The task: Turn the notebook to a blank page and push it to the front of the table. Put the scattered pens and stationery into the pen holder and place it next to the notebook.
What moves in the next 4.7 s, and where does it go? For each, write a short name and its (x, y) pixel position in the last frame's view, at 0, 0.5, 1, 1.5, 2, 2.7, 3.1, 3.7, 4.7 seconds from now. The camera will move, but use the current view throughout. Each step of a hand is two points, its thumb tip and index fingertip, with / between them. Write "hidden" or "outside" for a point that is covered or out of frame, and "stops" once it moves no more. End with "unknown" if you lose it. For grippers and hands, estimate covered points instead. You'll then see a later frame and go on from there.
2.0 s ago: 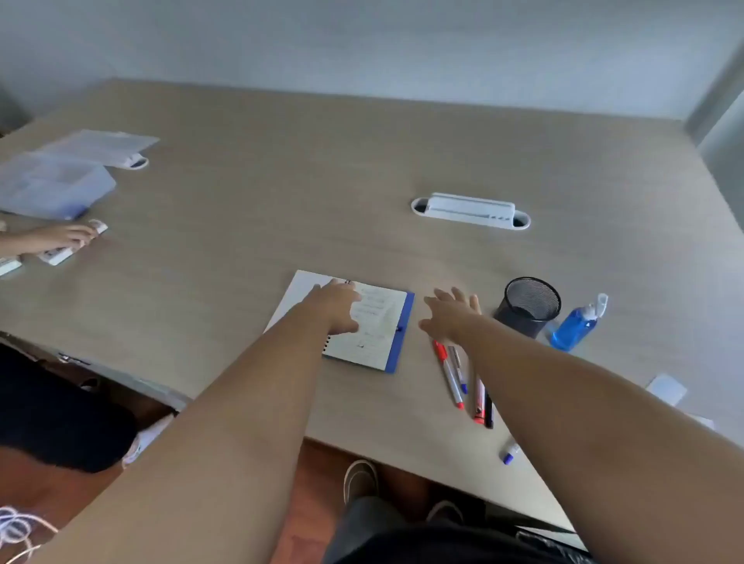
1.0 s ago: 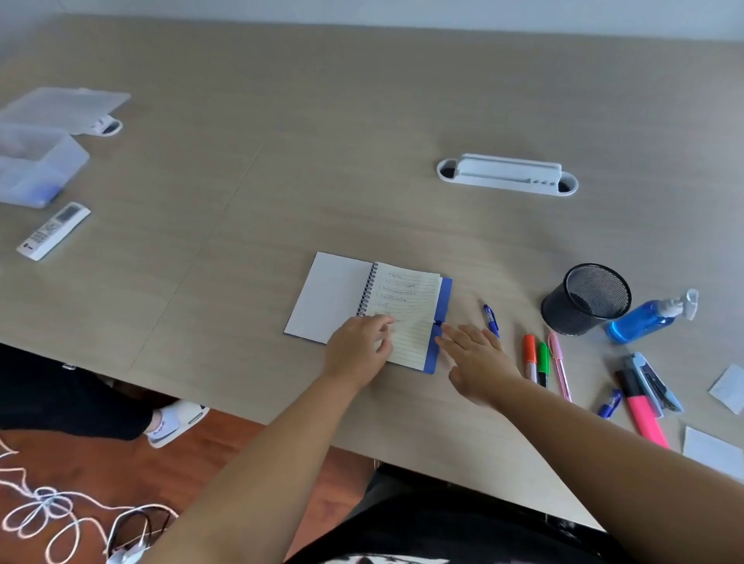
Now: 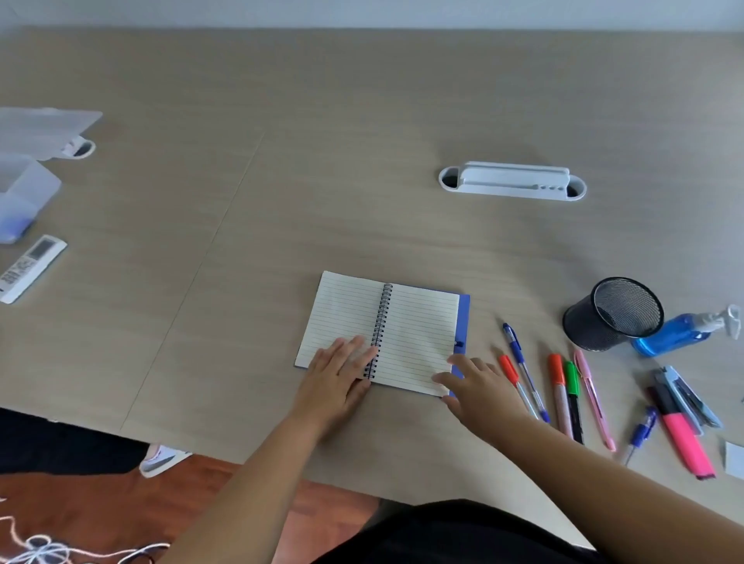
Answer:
spiral notebook with blue cover: (380, 331) (399, 266) (404, 225) stops
blue-capped clear pen: (525, 371) (525, 371) (525, 371) (525, 371) (535, 364) (686, 292) (655, 293) stops
red-capped silver pen: (518, 387) (518, 387) (518, 387) (518, 387) (518, 387) (596, 322) (685, 294) outside outside
orange marker: (560, 394) (560, 394) (560, 394) (560, 394) (560, 394) (560, 394) (560, 394) (562, 409) (700, 299)
green-capped black pen: (573, 399) (573, 399) (573, 399) (573, 399) (573, 399) (573, 399) (573, 399) (621, 400) (671, 305)
blue and white pen: (638, 437) (638, 437) (638, 437) (638, 437) (638, 437) (638, 437) (638, 437) (638, 437) (629, 474)
left hand: (368, 379)/(371, 349) (390, 304)/(394, 280) (397, 258)/(399, 238) (411, 274)/(416, 245) (496, 378)/(512, 362) (554, 310)/(561, 299) (637, 270)/(640, 256) (575, 406)/(559, 376) (620, 303)/(613, 266)
right hand: (442, 394)/(434, 371) (467, 315)/(454, 306) (472, 270)/(456, 257) (486, 293)/(475, 267) (524, 363)/(522, 350) (682, 303)/(669, 296) (631, 380)/(650, 354) (621, 416)/(631, 367) (647, 418)/(647, 408)

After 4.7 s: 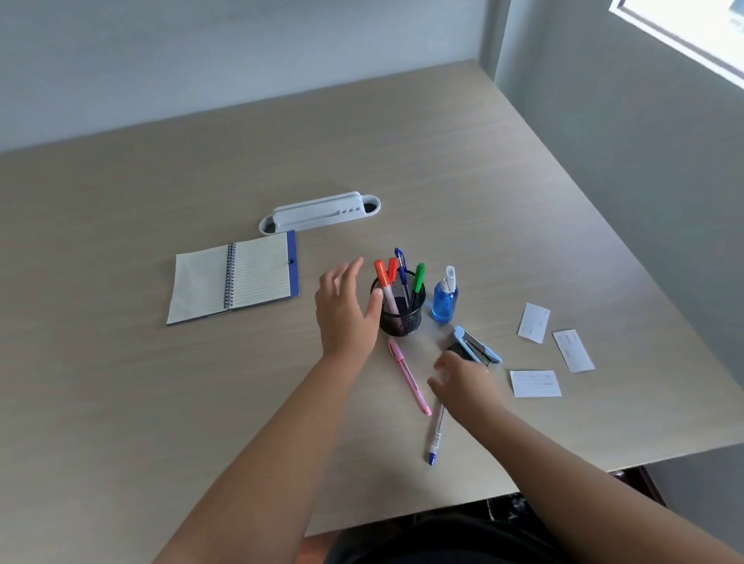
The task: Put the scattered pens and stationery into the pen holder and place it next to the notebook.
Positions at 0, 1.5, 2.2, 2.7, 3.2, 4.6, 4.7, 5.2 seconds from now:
blue-capped clear pen: (403, 273) (403, 273) (403, 273) (403, 273) (403, 273) (312, 197) (312, 195) (313, 190)
red-capped silver pen: (392, 277) (392, 277) (392, 277) (392, 277) (392, 277) (304, 191) stops
orange marker: (386, 287) (386, 287) (386, 287) (386, 287) (386, 287) (295, 195) stops
green-capped black pen: (417, 285) (417, 285) (417, 285) (417, 285) (417, 285) (325, 200) stops
pink pen: (409, 377) (409, 377) (409, 377) (409, 377) (409, 377) (302, 198) stops
blue and white pen: (437, 430) (406, 277) (406, 277) (406, 277) (406, 277) (313, 198) stops
pink highlighter: (458, 352) (463, 360) (442, 387) (372, 288) (386, 298) (304, 220) stops
light blue stapler: (477, 347) (477, 347) (472, 363) (446, 296) (423, 307) (332, 225) stops
black mesh pen holder: (399, 305) (399, 305) (399, 305) (399, 305) (399, 305) (320, 230) stops
left hand: (376, 292)/(360, 265) (413, 323)/(413, 300) (424, 383)/(429, 370) (370, 280)/(362, 259) (385, 276)/(375, 269) (312, 227)/(301, 213) (311, 223)/(304, 210) (333, 307)/(321, 288)
right hand: (435, 376)/(439, 368) (470, 369)/(469, 341) (476, 365)/(475, 351) (431, 305)/(446, 306) (414, 314)/(423, 303) (324, 239)/(326, 222) (325, 241)/(331, 217) (412, 345)/(403, 332)

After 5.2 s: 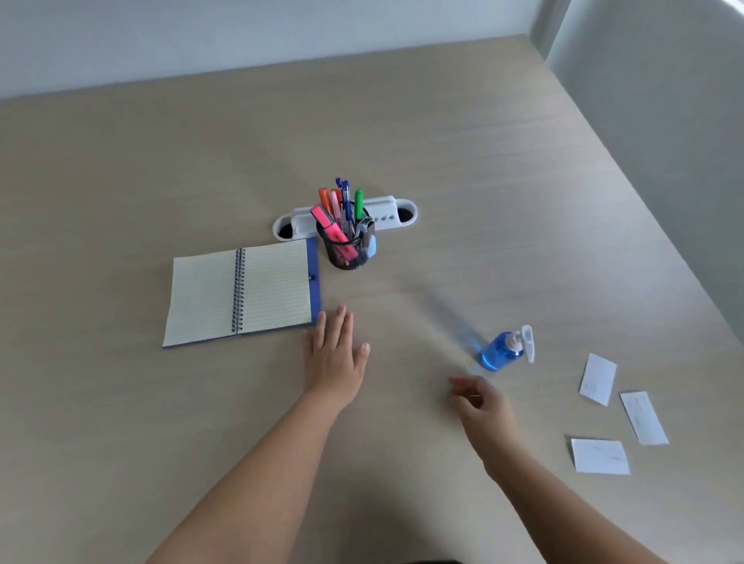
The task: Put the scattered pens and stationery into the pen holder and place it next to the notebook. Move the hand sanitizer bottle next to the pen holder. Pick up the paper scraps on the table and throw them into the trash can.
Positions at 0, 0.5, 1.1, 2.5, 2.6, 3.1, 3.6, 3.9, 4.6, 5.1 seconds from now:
blue hand sanitizer bottle: (503, 350) (489, 328) (397, 217) (377, 216) stops
white paper scrap: (598, 379) (598, 379) hidden (601, 378) (600, 378) (612, 456) (598, 450) (599, 444) (601, 453) outside
white paper scrap: (644, 417) (644, 417) hidden (637, 405) (635, 404) (648, 444) (681, 488) (656, 477) (672, 478) outside
white paper scrap: (600, 456) (600, 456) (600, 456) (600, 456) (600, 456) (605, 467) (583, 456) (584, 454) (594, 472) outside
left hand: (362, 341)/(347, 313) (365, 345)/(347, 314) (363, 348)/(345, 314) (604, 393)/(603, 353) (603, 395)/(600, 354) (593, 480)/(640, 450) (595, 479)/(608, 426) (597, 478)/(603, 426) (611, 486)/(608, 458) outside
right hand: (458, 401)/(450, 386) (467, 339)/(488, 321) (384, 231)/(397, 213) (635, 424)/(669, 396) (632, 427)/(663, 399) (635, 446)/(663, 422) (675, 484)/(707, 490) (652, 465)/(678, 475) (650, 477)/(663, 488) outside

